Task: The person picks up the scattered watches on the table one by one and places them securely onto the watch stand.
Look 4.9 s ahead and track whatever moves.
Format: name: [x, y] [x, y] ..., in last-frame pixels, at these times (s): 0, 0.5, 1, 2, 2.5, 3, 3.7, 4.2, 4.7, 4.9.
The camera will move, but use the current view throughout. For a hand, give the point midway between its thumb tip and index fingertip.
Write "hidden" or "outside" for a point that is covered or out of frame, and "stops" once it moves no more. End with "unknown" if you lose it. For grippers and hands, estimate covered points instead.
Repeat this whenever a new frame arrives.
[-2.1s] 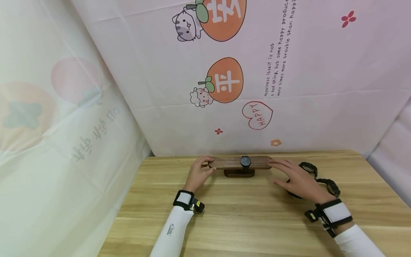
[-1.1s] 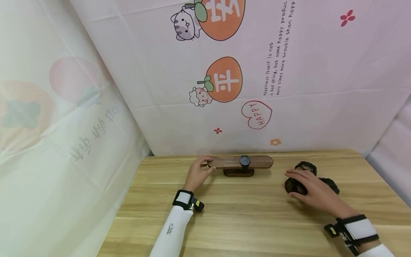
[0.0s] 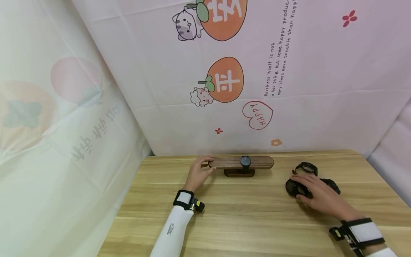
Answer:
large black watch: [296, 187] [296, 187] [295, 187] [293, 186] [292, 184] [291, 183] [290, 181] stops
right hand: [297, 188] [296, 185] [296, 186] [294, 185] [293, 183] [293, 183] [292, 181] stops

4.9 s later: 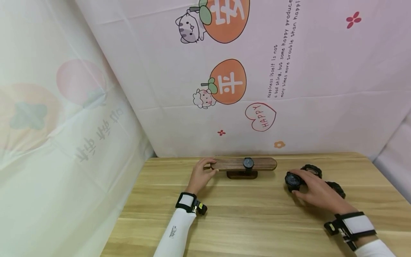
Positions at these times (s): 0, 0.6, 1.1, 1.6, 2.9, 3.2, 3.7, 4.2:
large black watch: [293, 181] [292, 177] [291, 175] [288, 170] [281, 165] [279, 164] [277, 164] [276, 164]
right hand: [295, 182] [294, 178] [292, 175] [291, 170] [283, 165] [281, 164] stops

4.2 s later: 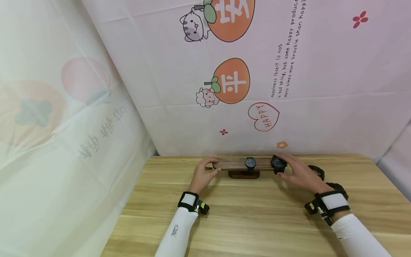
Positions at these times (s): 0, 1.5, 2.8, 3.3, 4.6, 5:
large black watch: [278, 164] [270, 164] [265, 163] stops
right hand: [281, 164] [272, 163] [267, 163] stops

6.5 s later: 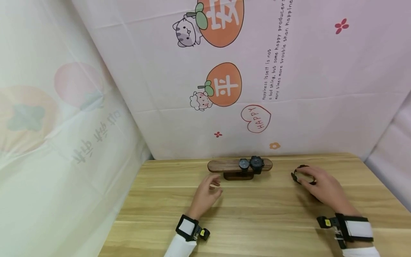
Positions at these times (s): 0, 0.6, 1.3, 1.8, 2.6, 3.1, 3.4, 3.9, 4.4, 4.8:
black watch with olive accents: [324, 190] [324, 190] [320, 191] [317, 192] [311, 193] [301, 191] [293, 191] [283, 193] [272, 195] [265, 198]
left hand: [225, 182] [231, 191] [233, 193] [234, 194] [234, 194] [235, 194] [236, 195] [240, 196] [245, 194] [249, 190]
right hand: [301, 176] [313, 178] [324, 182] [326, 185] [316, 185] [305, 184] [296, 184] [286, 186] [275, 188] [268, 191]

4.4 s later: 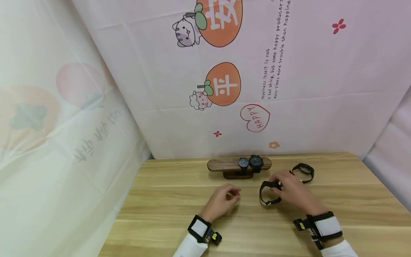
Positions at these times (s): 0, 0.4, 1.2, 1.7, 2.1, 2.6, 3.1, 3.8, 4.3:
black watch with olive accents: [270, 193] [263, 195] [252, 194] [248, 190] [245, 189] [243, 186] [241, 184] stops
left hand: [244, 193] [248, 189] [250, 184] [249, 181] [246, 181] stops
right hand: [274, 186] [267, 189] [257, 188] [252, 184] [251, 185] [253, 182] [252, 181] [251, 179] [248, 180]

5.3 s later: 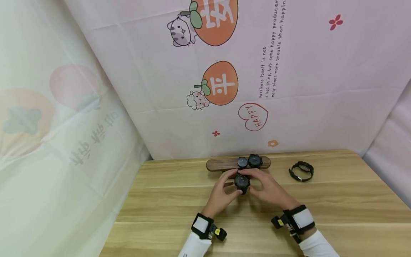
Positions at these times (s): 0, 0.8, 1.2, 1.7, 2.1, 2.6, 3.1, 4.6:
black watch with olive accents: [241, 182] [240, 182] [241, 183] [241, 183] [240, 183] [240, 184] [238, 183] [222, 178]
left hand: [244, 179] [244, 181] [244, 181] [244, 181] [243, 181] [243, 182] [241, 182] [225, 176]
right hand: [248, 180] [247, 182] [247, 182] [258, 175] [270, 166] [270, 163] stops

